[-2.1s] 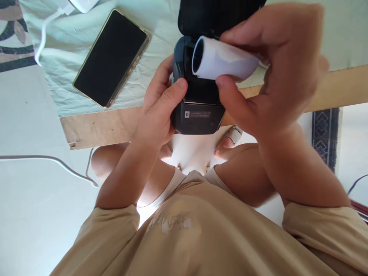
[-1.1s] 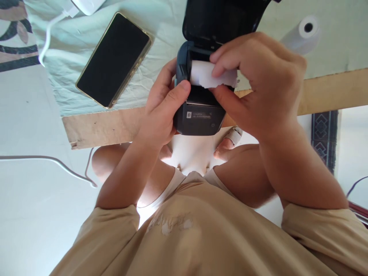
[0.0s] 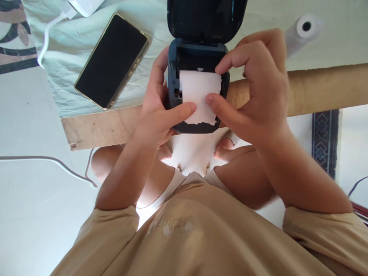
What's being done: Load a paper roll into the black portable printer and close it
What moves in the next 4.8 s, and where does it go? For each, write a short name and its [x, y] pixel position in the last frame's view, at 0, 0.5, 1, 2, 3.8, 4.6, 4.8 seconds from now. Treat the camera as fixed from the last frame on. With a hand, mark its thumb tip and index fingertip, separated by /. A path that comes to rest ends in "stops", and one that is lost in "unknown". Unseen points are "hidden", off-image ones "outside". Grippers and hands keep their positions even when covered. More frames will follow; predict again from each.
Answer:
black portable printer: [198, 87] [201, 92] [200, 89] [201, 90] [207, 91] [206, 95] [206, 97]
white paper roll with wide core: [200, 84] [202, 88] [199, 120] [200, 125] [213, 85] [212, 89] [213, 93]
left hand: [193, 101]/[184, 50] [196, 113]/[187, 54] [194, 100]/[187, 56] [193, 98]/[195, 73] [185, 72]/[206, 68] [200, 82]/[210, 67] [195, 84]/[210, 69]

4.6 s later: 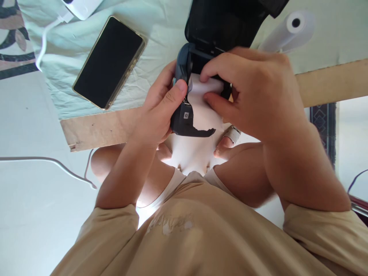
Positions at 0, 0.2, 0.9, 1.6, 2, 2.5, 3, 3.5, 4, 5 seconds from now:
black portable printer: [200, 91] [200, 93] [192, 85] stops
white paper roll with wide core: [206, 86] [207, 89] [254, 35] [248, 44] [244, 48] [231, 54] [227, 53] stops
white paper roll with narrow core: [286, 33] [286, 33] [286, 33] [286, 33] [286, 33] [286, 33] [286, 33] [279, 31] [270, 8] [271, 15]
left hand: [192, 79]/[203, 64] [187, 80]/[203, 66] [162, 63]/[183, 69] [167, 62]/[180, 67] [165, 62]/[185, 57] [165, 59]/[184, 63] [168, 57]/[185, 63] [168, 60]/[184, 58] [168, 61]/[185, 65] [168, 64]/[186, 65]
right hand: [210, 96]/[204, 80] [212, 101]/[205, 77] [273, 33]/[260, 18] [223, 57]/[241, 54] [223, 53]/[241, 61] [222, 68]/[224, 47] [265, 29]/outside [270, 50]/[280, 13] [280, 20]/outside outside

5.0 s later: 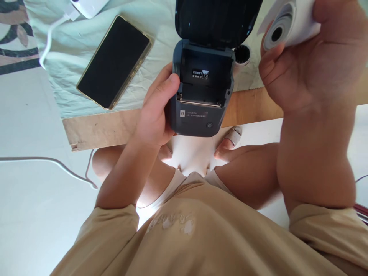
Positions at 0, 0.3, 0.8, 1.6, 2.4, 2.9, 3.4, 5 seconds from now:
white paper roll with narrow core: [290, 23] [282, 25] [283, 30] [277, 32] [289, 28] [255, 46] [216, 66] [200, 84]
left hand: [178, 67]/[197, 68] [178, 65]/[196, 67] [178, 66]/[197, 66] [181, 64]/[197, 67] [179, 65]/[196, 68] [182, 66]/[196, 67] [184, 71]/[201, 68] [195, 99]/[190, 60]
right hand: outside/[302, 1] [297, 8]/[300, 5] [292, 15]/[304, 9] [290, 15]/[294, 16] [298, 24]/[295, 15] unknown

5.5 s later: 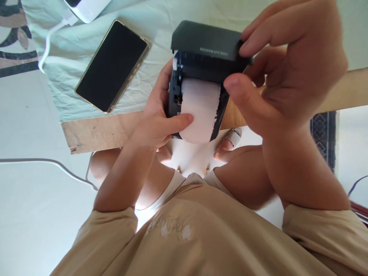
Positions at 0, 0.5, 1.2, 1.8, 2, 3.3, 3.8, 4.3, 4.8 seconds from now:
black portable printer: [200, 92] [200, 90] [200, 92] [200, 94] [198, 97] [192, 97] [196, 97] [197, 95] [197, 94]
white paper roll with narrow core: [201, 93] [199, 114] [198, 121] [193, 132] [191, 135] [186, 135] [189, 134] [191, 131] [192, 129]
left hand: [195, 108]/[191, 71] [201, 110]/[192, 68] [199, 104]/[196, 71] [191, 97]/[189, 69] [195, 103]/[195, 76] [183, 94]/[182, 67] [189, 90]/[187, 70] [155, 61]/[192, 66] [153, 63]/[189, 83]
right hand: [238, 77]/[241, 63] [222, 98]/[224, 91] [219, 99]/[217, 94] [205, 110]/[209, 71] [202, 111]/[205, 77] [195, 124]/[203, 51] [195, 120]/[208, 52] [205, 114]/[205, 56] [204, 112]/[206, 53]

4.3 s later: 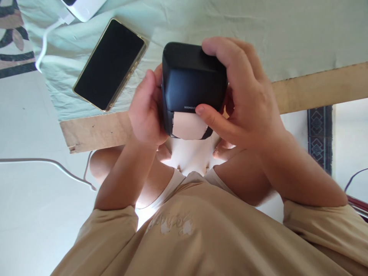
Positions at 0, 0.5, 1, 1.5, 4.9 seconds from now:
black portable printer: [193, 90] [193, 89] [194, 91] [194, 93] [184, 95]
white paper roll with narrow core: [189, 126] [189, 124] [189, 126] [188, 124] [179, 87]
left hand: [151, 57]/[187, 61] [149, 59]/[185, 79] [163, 68]/[185, 71] [143, 41]/[207, 55] [153, 70]/[169, 76]
right hand: [202, 108]/[200, 51] [201, 107]/[201, 48] [198, 111]/[200, 51] [195, 114]/[207, 49] unknown

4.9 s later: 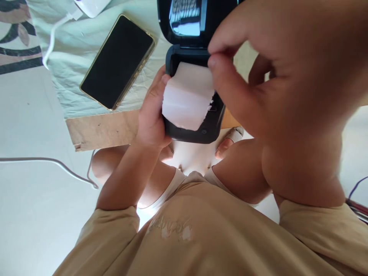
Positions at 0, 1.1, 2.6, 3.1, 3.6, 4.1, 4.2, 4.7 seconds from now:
black portable printer: [195, 95] [212, 96] [198, 93] [196, 94] [210, 93] stops
white paper roll with wide core: hidden hidden hidden [256, 52] [273, 60] [219, 72] [218, 73] [210, 96]
white paper roll with narrow core: [191, 87] [345, 28] [307, 37] stops
left hand: [166, 68]/[181, 75] [194, 72]/[214, 72] [169, 74]/[189, 66] [164, 76]/[183, 71] [192, 73]/[199, 62] [192, 74]/[201, 65] [192, 75]/[201, 64] [203, 91]/[200, 68]

